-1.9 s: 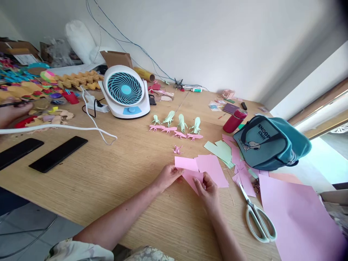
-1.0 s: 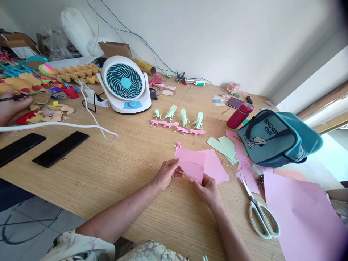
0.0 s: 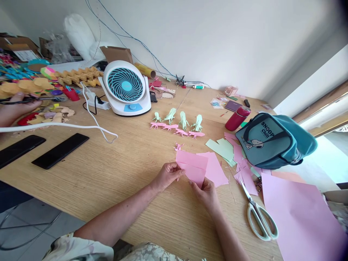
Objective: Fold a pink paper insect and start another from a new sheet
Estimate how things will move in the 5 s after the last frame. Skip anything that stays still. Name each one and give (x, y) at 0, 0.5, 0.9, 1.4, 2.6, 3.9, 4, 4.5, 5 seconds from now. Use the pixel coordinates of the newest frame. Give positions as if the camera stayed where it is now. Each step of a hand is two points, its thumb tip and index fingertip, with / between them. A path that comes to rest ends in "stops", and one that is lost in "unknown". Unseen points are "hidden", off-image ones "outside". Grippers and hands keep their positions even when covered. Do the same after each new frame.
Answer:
folded pink paper: (193, 165) (187, 159) (186, 158) (184, 157) (193, 172) (189, 172) (190, 171) (190, 171) (193, 172)
left hand: (187, 171)/(182, 175) (176, 158)/(173, 162) (173, 156)/(170, 160) (171, 154)/(169, 159) (185, 172)/(185, 171) (185, 174)/(187, 167) (185, 174)/(188, 166) (184, 173)/(186, 169) (184, 171)/(187, 160)
right hand: (190, 181)/(193, 186) (191, 180)/(194, 187) (192, 180)/(201, 190) (193, 181)/(196, 188) (197, 178)/(208, 162) (197, 182)/(197, 172) (197, 181)/(197, 172) (199, 179)/(205, 167) (199, 178)/(197, 180)

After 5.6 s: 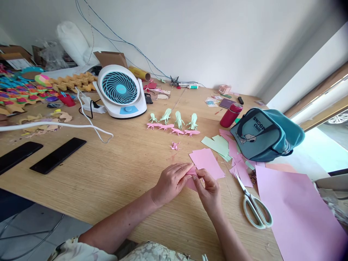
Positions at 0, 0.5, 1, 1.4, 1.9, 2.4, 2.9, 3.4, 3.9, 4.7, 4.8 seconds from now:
left hand: (191, 176)/(196, 165) (189, 176)/(195, 170) (189, 177)/(194, 172) (189, 178)/(194, 174) (189, 178)/(194, 177) (185, 172)/(188, 164) (180, 167)/(180, 162) (180, 168)/(181, 164) (181, 168)/(182, 167) (179, 165)/(179, 167) (178, 163)/(178, 167)
right hand: (193, 177)/(191, 176) (194, 175)/(195, 175) (193, 177)/(193, 174) (193, 177)/(193, 176) (194, 178)/(194, 178) (206, 172)/(207, 174) (206, 173)/(207, 175) (207, 175)/(208, 175) (209, 174)/(210, 174) (207, 174)/(207, 174) (204, 174)/(205, 175)

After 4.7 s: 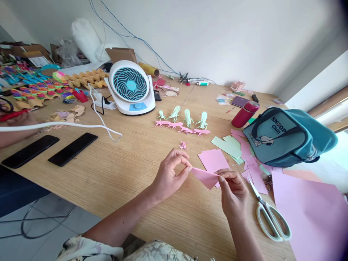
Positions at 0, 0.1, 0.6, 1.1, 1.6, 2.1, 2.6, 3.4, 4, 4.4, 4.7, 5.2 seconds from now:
folded pink paper: (206, 178) (202, 180) (184, 184) (184, 186) (189, 183) (190, 185) (189, 183) (188, 183) stops
left hand: (190, 166)/(190, 169) (189, 164)/(189, 168) (183, 162)/(183, 166) (185, 165)/(187, 166) (190, 191)/(192, 177) (191, 197)/(194, 177) (193, 212)/(200, 190) (189, 194)/(192, 176) (188, 194)/(191, 174) (186, 198)/(195, 181) (188, 198)/(196, 178) (188, 181)/(184, 166)
right hand: (219, 177)/(220, 178) (216, 177)/(217, 179) (196, 185)/(192, 183) (196, 190)/(190, 186) (198, 198)/(190, 190) (211, 181)/(206, 177) (213, 178)/(208, 177) (194, 193)/(192, 198) (196, 199)/(192, 204) (195, 199)/(191, 204) (204, 181)/(198, 181) (201, 179)/(197, 180)

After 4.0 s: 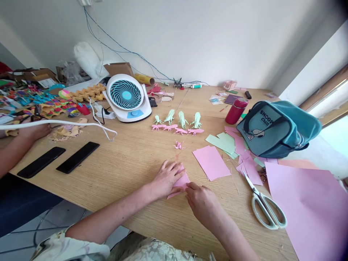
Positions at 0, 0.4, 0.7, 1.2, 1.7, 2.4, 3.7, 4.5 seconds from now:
folded pink paper: (182, 181) (181, 179) (183, 180) (181, 180) (184, 178) (188, 166) (179, 178) (179, 178)
left hand: (184, 190)/(186, 171) (183, 195)/(191, 178) (184, 194)/(190, 175) (184, 178)/(180, 165) (187, 176)/(183, 161) (192, 165)/(191, 166) (186, 158)/(179, 163) (186, 159)/(181, 163)
right hand: (191, 194)/(188, 199) (190, 194)/(186, 199) (197, 176)/(191, 177) (195, 175)/(191, 176) (194, 177)/(190, 177) (194, 171)/(197, 180) (187, 178)/(195, 189) (187, 177)/(194, 188)

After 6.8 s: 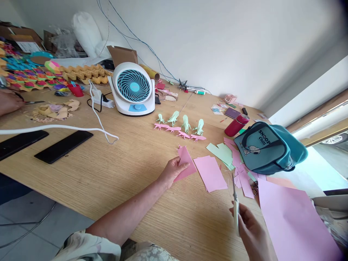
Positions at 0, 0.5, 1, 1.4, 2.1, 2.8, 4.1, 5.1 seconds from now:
folded pink paper: (186, 164) (186, 165) (188, 168) (191, 170) (192, 175) (190, 175) (188, 176) (190, 167)
white-handled scissors: (236, 205) (212, 197) (216, 172) (223, 171) (227, 171) (225, 170) (219, 171) (218, 172)
left hand: (192, 163)/(189, 162) (186, 157)/(182, 166) (189, 160)/(181, 171) (189, 166)/(182, 177) (194, 174)/(192, 176) (197, 173)/(192, 178) (195, 170)/(194, 170) (195, 178)/(192, 173)
right hand: (234, 211)/(233, 205) (208, 196)/(201, 193) (200, 175)/(202, 173) (205, 175)/(206, 173) (205, 176)/(207, 173) (205, 174)/(205, 173) (202, 175)/(202, 173) (200, 176)/(202, 175)

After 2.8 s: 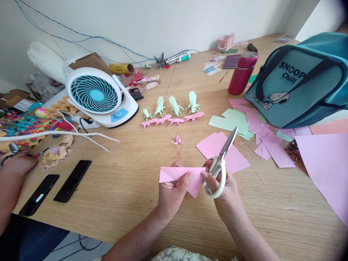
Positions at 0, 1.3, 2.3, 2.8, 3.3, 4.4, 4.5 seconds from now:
folded pink paper: (184, 177) (185, 176) (186, 162) (199, 162) (191, 165) (162, 153) (161, 153)
white-handled scissors: (220, 165) (216, 165) (215, 167) (230, 166) (226, 171) (189, 190) (186, 191)
left hand: (191, 171)/(189, 178) (189, 168)/(191, 166) (195, 175)/(193, 168) (205, 184)/(208, 171) (200, 175)/(202, 172) (171, 159)/(172, 161) (170, 158)/(172, 160)
right hand: (202, 170)/(206, 165) (201, 170)/(205, 164) (199, 173)/(204, 166) (213, 167)/(216, 163) (206, 174)/(210, 169) (184, 194)/(189, 196) (183, 197)/(188, 199)

